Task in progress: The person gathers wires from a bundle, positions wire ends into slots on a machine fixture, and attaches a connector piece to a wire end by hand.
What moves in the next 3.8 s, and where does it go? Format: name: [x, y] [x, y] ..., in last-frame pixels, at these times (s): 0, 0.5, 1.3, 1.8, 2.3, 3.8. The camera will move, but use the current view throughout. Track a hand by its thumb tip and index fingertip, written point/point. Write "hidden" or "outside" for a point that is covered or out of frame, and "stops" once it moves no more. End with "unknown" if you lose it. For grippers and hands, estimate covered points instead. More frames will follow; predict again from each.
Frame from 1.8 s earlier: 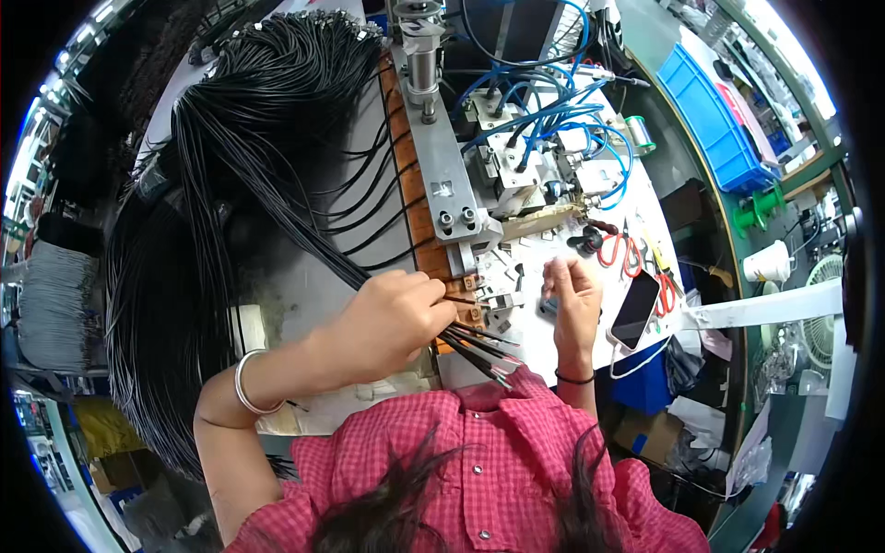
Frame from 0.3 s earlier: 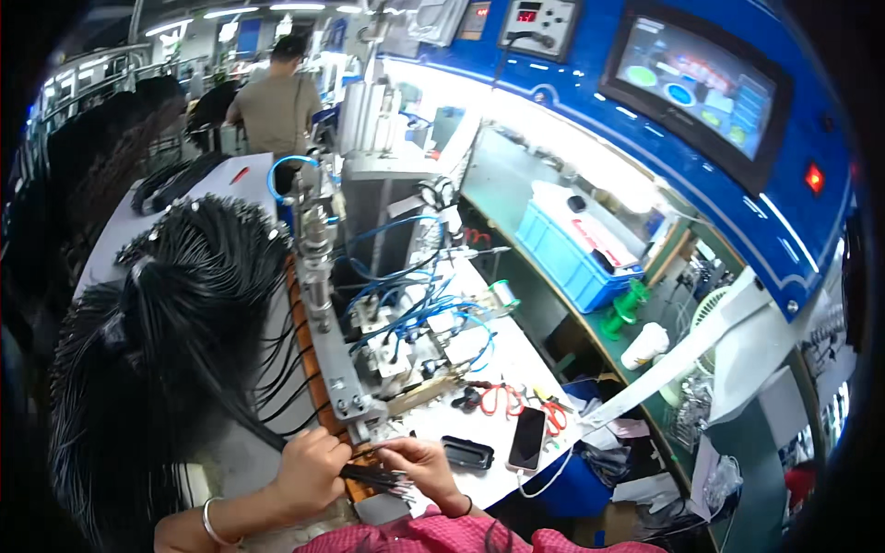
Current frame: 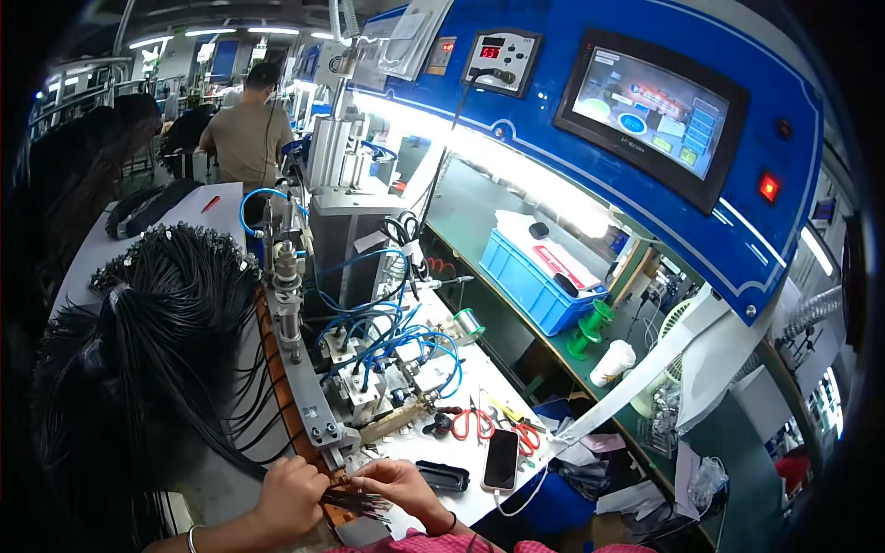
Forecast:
right hand: [358, 482]/[351, 480] [361, 478]/[363, 485] [366, 479]/[363, 478] [367, 478]/[370, 483] stops

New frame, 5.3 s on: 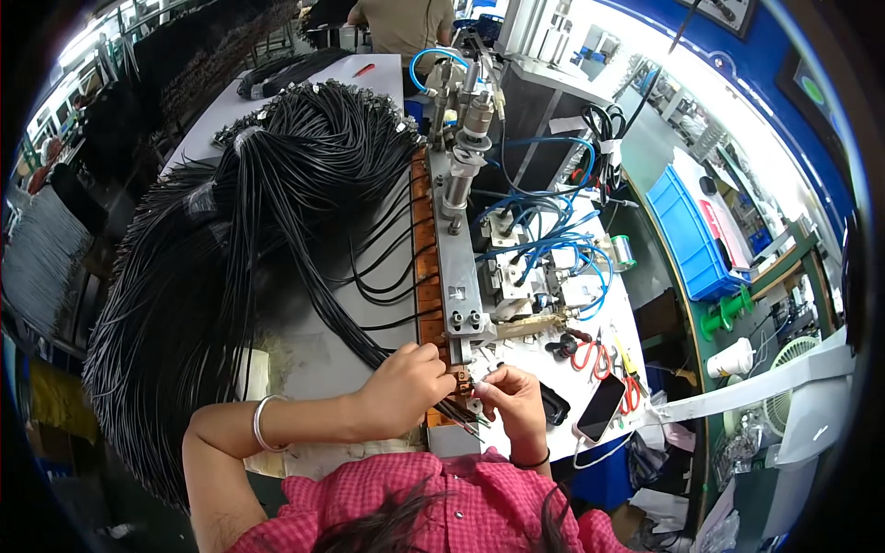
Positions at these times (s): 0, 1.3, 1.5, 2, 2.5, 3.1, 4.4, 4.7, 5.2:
bunch of black wires: [329, 307] [251, 298] [266, 346] [364, 293] [339, 301] [335, 303] stops
left hand: [423, 398]/[434, 392] [262, 265]/[269, 254] [279, 302]/[281, 290] [434, 378]/[436, 373] [424, 389]/[441, 378] [420, 390]/[427, 385] stops

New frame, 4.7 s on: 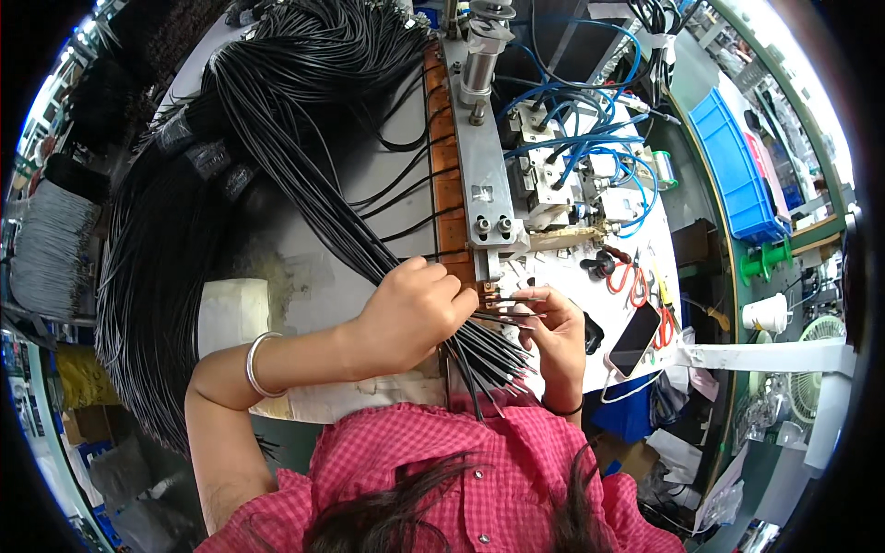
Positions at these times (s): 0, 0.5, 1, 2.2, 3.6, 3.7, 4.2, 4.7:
right hand: [516, 304]/[513, 297] [510, 314]/[509, 312] [505, 299]/[508, 299] [513, 316]/[510, 317] [508, 304]/[507, 294] [508, 304]/[508, 294] [511, 307]/[508, 304] [508, 293]/[507, 303]

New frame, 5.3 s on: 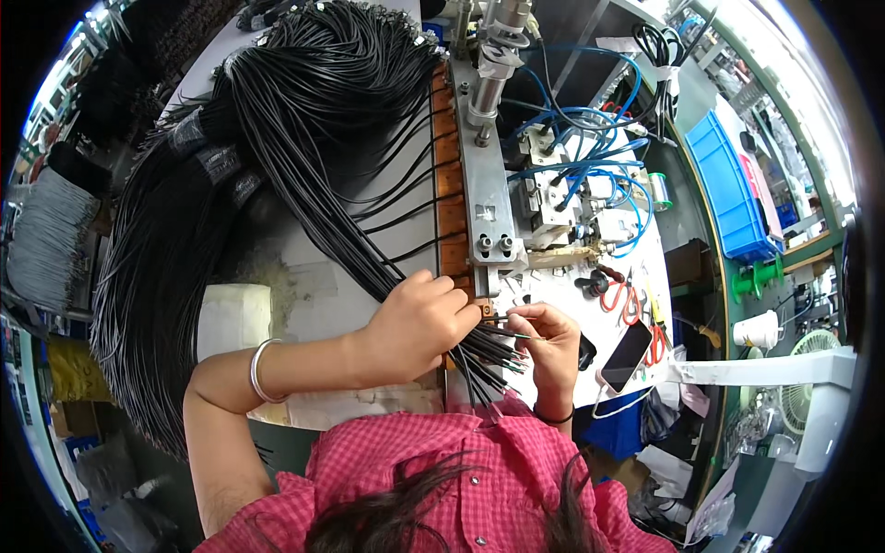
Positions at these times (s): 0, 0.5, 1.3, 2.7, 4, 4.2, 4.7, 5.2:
bunch of black wires: [333, 236] [336, 236] [332, 231] [320, 217] [326, 230] [327, 231] [332, 238] [330, 240]

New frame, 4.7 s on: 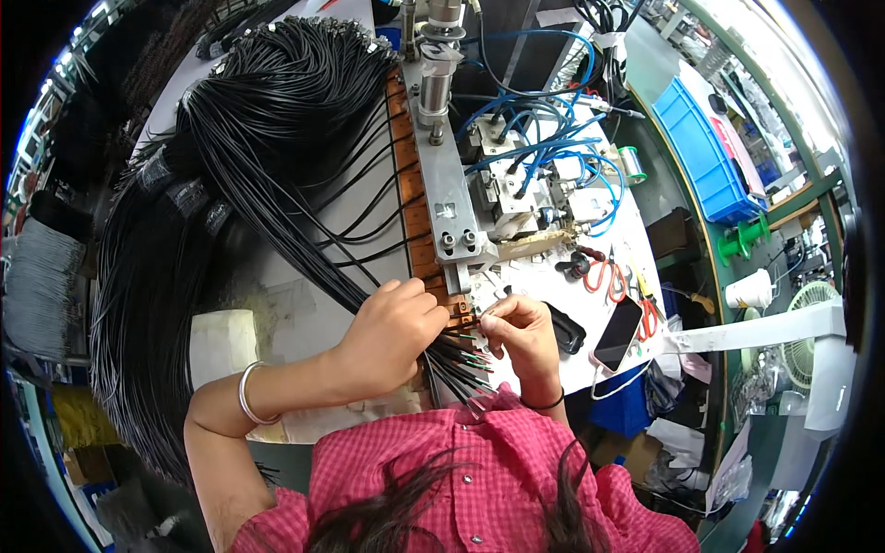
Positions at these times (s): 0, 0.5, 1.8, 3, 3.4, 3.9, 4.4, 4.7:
left hand: [414, 341]/[427, 333] [418, 340]/[434, 334] [421, 344]/[438, 338] [421, 338]/[420, 337] [404, 335]/[406, 329] [428, 331]/[437, 320] [438, 336]/[443, 321] [424, 332]/[431, 324]
right hand: [483, 320]/[486, 318] [485, 309]/[490, 311] [493, 329]/[490, 324] [481, 307]/[483, 320] [488, 309]/[488, 304] [496, 304]/[496, 302] [499, 313]/[502, 310] [487, 300]/[486, 304]

